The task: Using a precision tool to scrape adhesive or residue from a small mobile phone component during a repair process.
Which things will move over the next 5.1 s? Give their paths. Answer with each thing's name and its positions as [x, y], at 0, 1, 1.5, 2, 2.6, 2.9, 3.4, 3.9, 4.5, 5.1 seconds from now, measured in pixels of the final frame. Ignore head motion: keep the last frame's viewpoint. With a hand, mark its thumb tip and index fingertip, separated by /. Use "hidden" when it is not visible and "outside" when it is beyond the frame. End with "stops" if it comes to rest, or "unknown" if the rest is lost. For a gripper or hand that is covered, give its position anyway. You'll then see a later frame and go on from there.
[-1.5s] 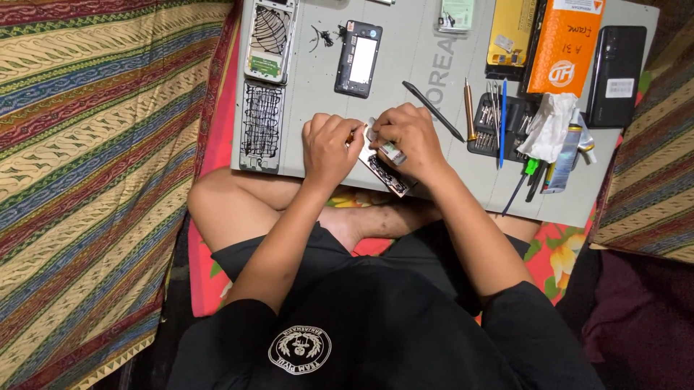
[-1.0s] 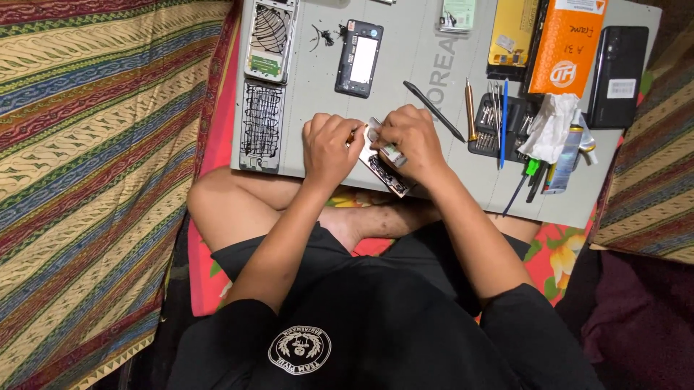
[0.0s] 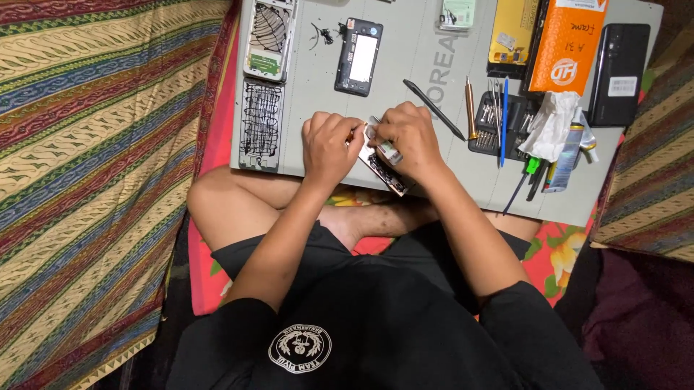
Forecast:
silver phone panel with black adhesive: [387, 164] [387, 164] [387, 162] [386, 162] [387, 161] [385, 161] [385, 161] [395, 145] stops
flat scraper blade with labeled case: [388, 149] [389, 152] [388, 152] [387, 152] [386, 152] [384, 155] [381, 158] [387, 162] [391, 151] [404, 134]
right hand: [373, 139]/[381, 145] [375, 146]/[381, 147] [375, 150]/[381, 147] [377, 149]/[381, 146] [375, 144]/[381, 144] [372, 146]/[378, 148] [370, 142]/[373, 146] [371, 152]/[375, 151] [373, 146]/[374, 146] [386, 130]/[386, 126]

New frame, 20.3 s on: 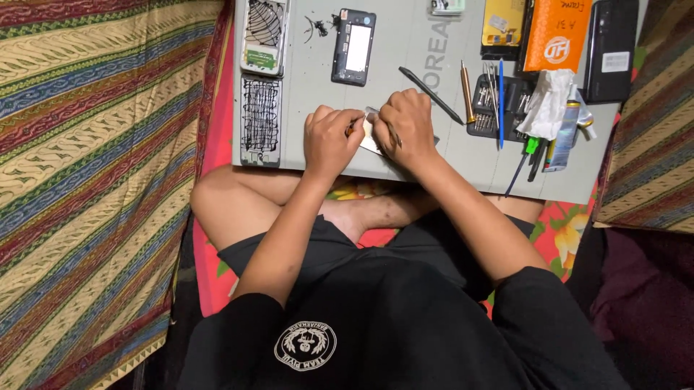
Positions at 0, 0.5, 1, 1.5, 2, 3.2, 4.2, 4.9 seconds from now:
flat scraper blade with labeled case: [393, 132] [391, 131] [394, 133] [492, 55] [438, 60] stops
crumpled white tissue: [549, 104] [549, 104] [549, 104] [549, 104] [549, 104] [371, 120] [367, 127] [372, 121]
right hand: [373, 114]/[387, 126] [371, 114]/[384, 125] [375, 112]/[388, 126] [475, 76]/[475, 75] [496, 89]/[502, 99] [371, 103]/[378, 104] [368, 123]/[378, 121] [374, 119]/[376, 115]

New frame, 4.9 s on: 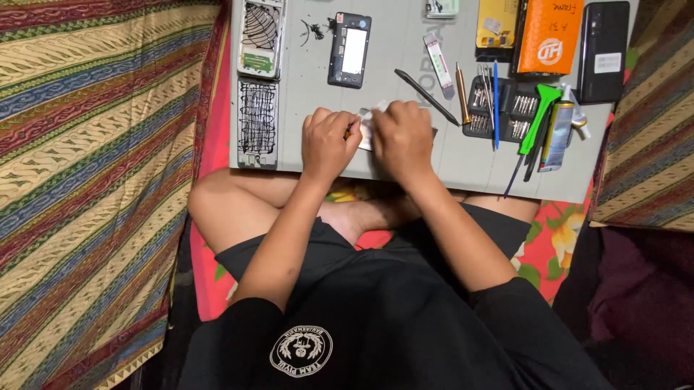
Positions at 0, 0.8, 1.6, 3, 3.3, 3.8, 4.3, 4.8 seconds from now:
crumpled white tissue: [371, 122] [536, 106] stops
black spudger pry tool: [426, 96] [426, 96] [420, 93] [420, 145] stops
left hand: [354, 121]/[356, 121] [358, 122]/[358, 118] [383, 155]/[384, 123] [384, 155]/[378, 135] stops
right hand: [373, 120]/[375, 117] [545, 123]/[548, 110] [425, 101]/[429, 95] [396, 127]/[399, 131] [395, 128]/[400, 135] [395, 127]/[400, 135] [392, 126]/[397, 134] [397, 127]/[402, 138]

